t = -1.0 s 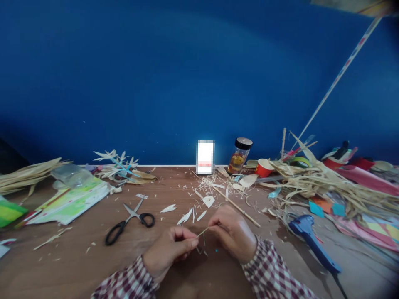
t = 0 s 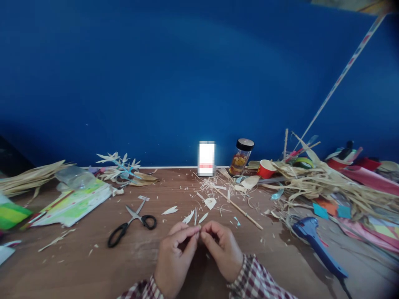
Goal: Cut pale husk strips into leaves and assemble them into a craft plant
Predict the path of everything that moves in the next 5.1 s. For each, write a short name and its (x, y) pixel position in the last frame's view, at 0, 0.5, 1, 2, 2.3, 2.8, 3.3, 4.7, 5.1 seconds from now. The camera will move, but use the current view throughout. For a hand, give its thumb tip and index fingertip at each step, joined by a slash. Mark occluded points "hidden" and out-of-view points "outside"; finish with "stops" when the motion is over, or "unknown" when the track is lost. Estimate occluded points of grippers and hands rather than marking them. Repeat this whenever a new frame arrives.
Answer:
thin pale husk strip: (200, 232) (203, 233) (203, 233) (202, 233) (203, 230) (203, 236) (200, 241) (200, 238) (202, 236)
left hand: (197, 235)/(203, 228) (200, 240)/(208, 232) (200, 235)/(201, 235) (199, 235)/(202, 237) (199, 233)/(201, 236) (200, 234)/(201, 238) (199, 235)/(199, 234) (200, 240)/(197, 238) (200, 238)/(197, 238)
right hand: (203, 232)/(202, 241) (202, 232)/(203, 240) (200, 233)/(204, 243) (205, 230)/(206, 238) (209, 221)/(203, 230) (201, 233)/(204, 236) (203, 238)/(202, 241) (204, 233)/(203, 237) (208, 224)/(202, 230)

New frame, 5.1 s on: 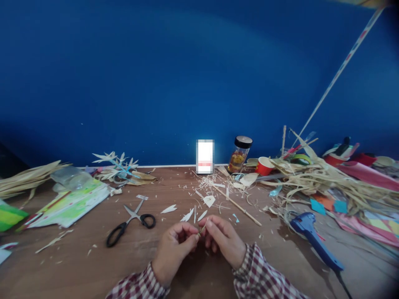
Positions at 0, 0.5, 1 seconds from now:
left hand: (199, 236)/(196, 236) (202, 234)/(201, 231) (201, 234)/(205, 242)

